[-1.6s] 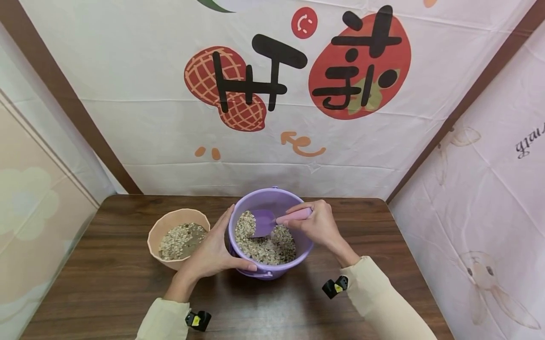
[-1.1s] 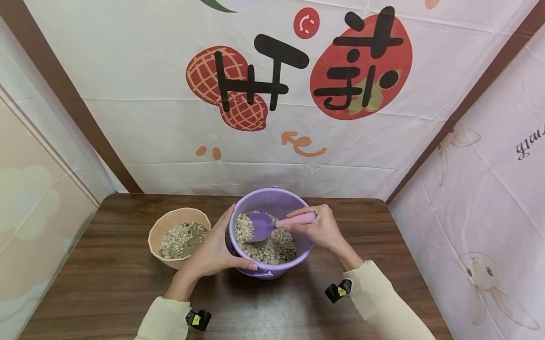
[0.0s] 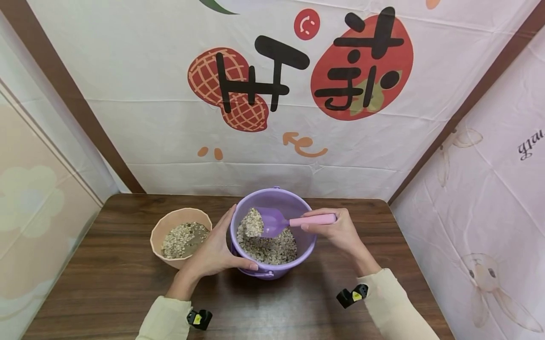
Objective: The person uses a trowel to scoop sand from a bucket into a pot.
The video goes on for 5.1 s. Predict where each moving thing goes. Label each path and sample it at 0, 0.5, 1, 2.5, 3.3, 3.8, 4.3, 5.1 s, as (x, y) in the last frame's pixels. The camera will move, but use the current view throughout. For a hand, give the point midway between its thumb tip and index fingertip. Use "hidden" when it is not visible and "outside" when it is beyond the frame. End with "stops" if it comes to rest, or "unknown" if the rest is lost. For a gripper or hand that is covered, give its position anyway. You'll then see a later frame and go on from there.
purple trowel with pink handle: (286, 223) (295, 222) (298, 224) (298, 224) (298, 224) (295, 223) (272, 219) (227, 215)
right hand: (292, 221) (302, 222) (304, 223) (305, 224) (305, 224) (302, 223) (279, 218) (230, 211)

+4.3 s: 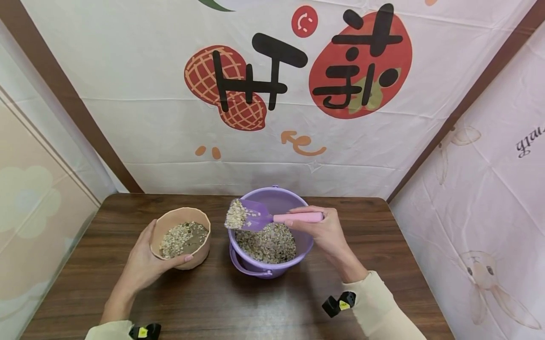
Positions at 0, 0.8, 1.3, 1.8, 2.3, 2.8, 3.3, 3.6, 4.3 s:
purple trowel with pink handle: (270, 218) (225, 215) (218, 214) (218, 213) (221, 213) (226, 209) (244, 207) (258, 209) (287, 221)
right hand: (277, 218) (228, 211) (215, 210) (212, 209) (214, 209) (221, 208) (244, 207) (260, 210) (289, 222)

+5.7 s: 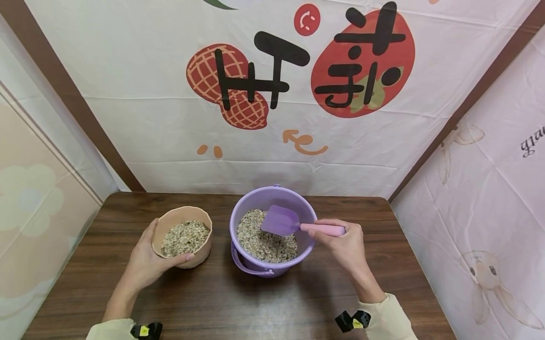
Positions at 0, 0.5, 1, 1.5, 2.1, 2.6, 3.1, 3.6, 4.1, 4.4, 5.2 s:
purple trowel with pink handle: (299, 227) (299, 227) (299, 226) (299, 226) (299, 227) (300, 232) (294, 240) (289, 243) (284, 239) (277, 232) (278, 226)
left hand: (162, 235) (162, 233) (192, 225) (229, 231) unknown
right hand: (301, 226) (300, 227) (301, 227) (301, 227) (301, 227) (297, 232) (287, 238) (285, 241) (277, 237) (276, 231) (278, 225)

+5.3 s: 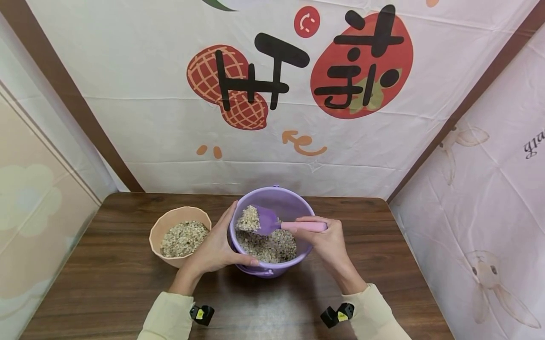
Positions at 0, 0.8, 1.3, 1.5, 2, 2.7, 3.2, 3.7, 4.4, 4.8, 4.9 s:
purple trowel with pink handle: (279, 225) (298, 221) (298, 222) (299, 222) (300, 223) (299, 224) (298, 225) (299, 226) (284, 222) (261, 216) (253, 215)
right hand: (281, 225) (302, 222) (303, 223) (304, 223) (305, 223) (304, 224) (303, 225) (302, 226) (289, 222) (265, 216) (258, 215)

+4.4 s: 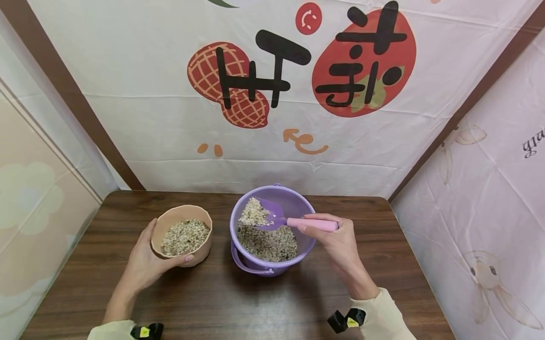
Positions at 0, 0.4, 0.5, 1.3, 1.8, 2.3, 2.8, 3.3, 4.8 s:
purple trowel with pink handle: (285, 221) (261, 215) (254, 214) (213, 221) (204, 225) (203, 230) (210, 227) (220, 219) (304, 223)
right hand: (290, 221) (266, 215) (259, 214) (213, 218) (197, 223) (196, 228) (204, 226) (217, 220) (304, 223)

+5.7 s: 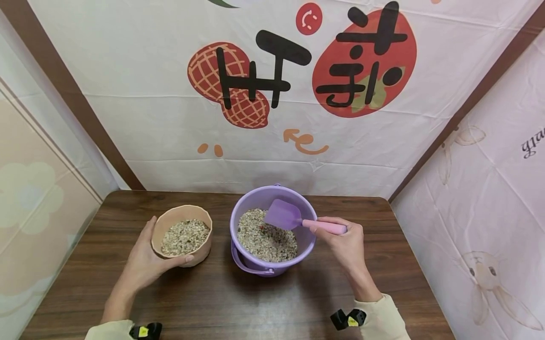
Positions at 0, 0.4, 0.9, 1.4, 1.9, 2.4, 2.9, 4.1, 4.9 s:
purple trowel with pink handle: (301, 222) (302, 222) (301, 223) (301, 222) (301, 226) (293, 226) (285, 223) (278, 223) (300, 223)
left hand: (160, 234) (182, 225) (225, 229) (235, 229) unknown
right hand: (302, 223) (303, 223) (302, 223) (303, 224) (296, 226) (285, 223) (279, 220) (278, 221) (303, 223)

